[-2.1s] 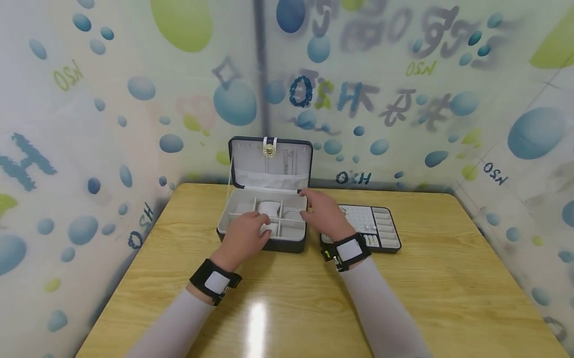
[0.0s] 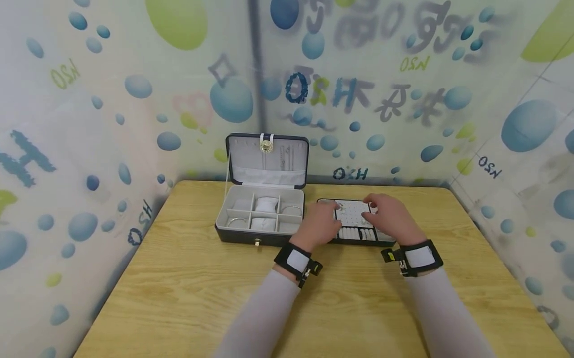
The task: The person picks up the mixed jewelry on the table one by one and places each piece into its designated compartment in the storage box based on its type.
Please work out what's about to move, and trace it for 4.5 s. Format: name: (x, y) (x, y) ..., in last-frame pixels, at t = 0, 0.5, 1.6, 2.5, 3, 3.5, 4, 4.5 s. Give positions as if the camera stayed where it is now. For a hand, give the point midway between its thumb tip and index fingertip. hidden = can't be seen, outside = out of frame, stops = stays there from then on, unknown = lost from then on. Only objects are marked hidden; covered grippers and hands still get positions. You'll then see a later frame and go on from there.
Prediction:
black jewelry tray with pale compartments: (354, 220) (354, 220) (356, 220) (358, 214) (357, 208) (348, 203) (339, 201) (329, 200)
left hand: (335, 214) (328, 208) (325, 219) (323, 214) (317, 203) (303, 195) (294, 191) (284, 190)
right hand: (358, 210) (377, 210) (379, 226) (385, 222) (386, 213) (376, 210) (368, 208) (360, 206)

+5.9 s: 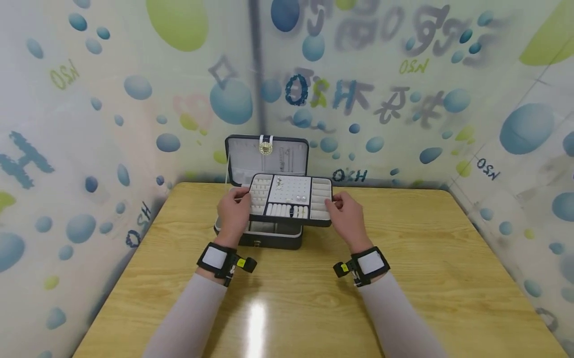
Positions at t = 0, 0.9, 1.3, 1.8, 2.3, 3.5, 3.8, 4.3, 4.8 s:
black jewelry tray with pale compartments: (290, 198) (276, 197) (268, 196) (263, 200) (262, 204) stops
left hand: (244, 190) (229, 187) (222, 186) (216, 191) (217, 195) stops
right hand: (324, 200) (309, 198) (302, 201) (294, 205) stops

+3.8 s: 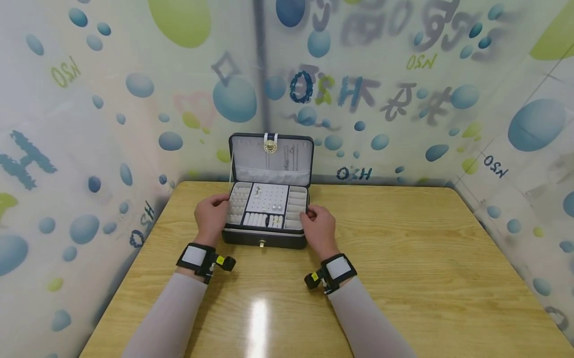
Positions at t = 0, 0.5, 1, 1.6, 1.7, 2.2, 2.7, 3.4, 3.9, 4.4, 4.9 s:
left hand: (222, 196) (222, 197) (223, 196) (222, 197) (222, 197) (223, 198) (226, 199) (232, 211) stops
right hand: (299, 209) (298, 210) (300, 207) (298, 209) (298, 209) (300, 210) (300, 210) (293, 220) stops

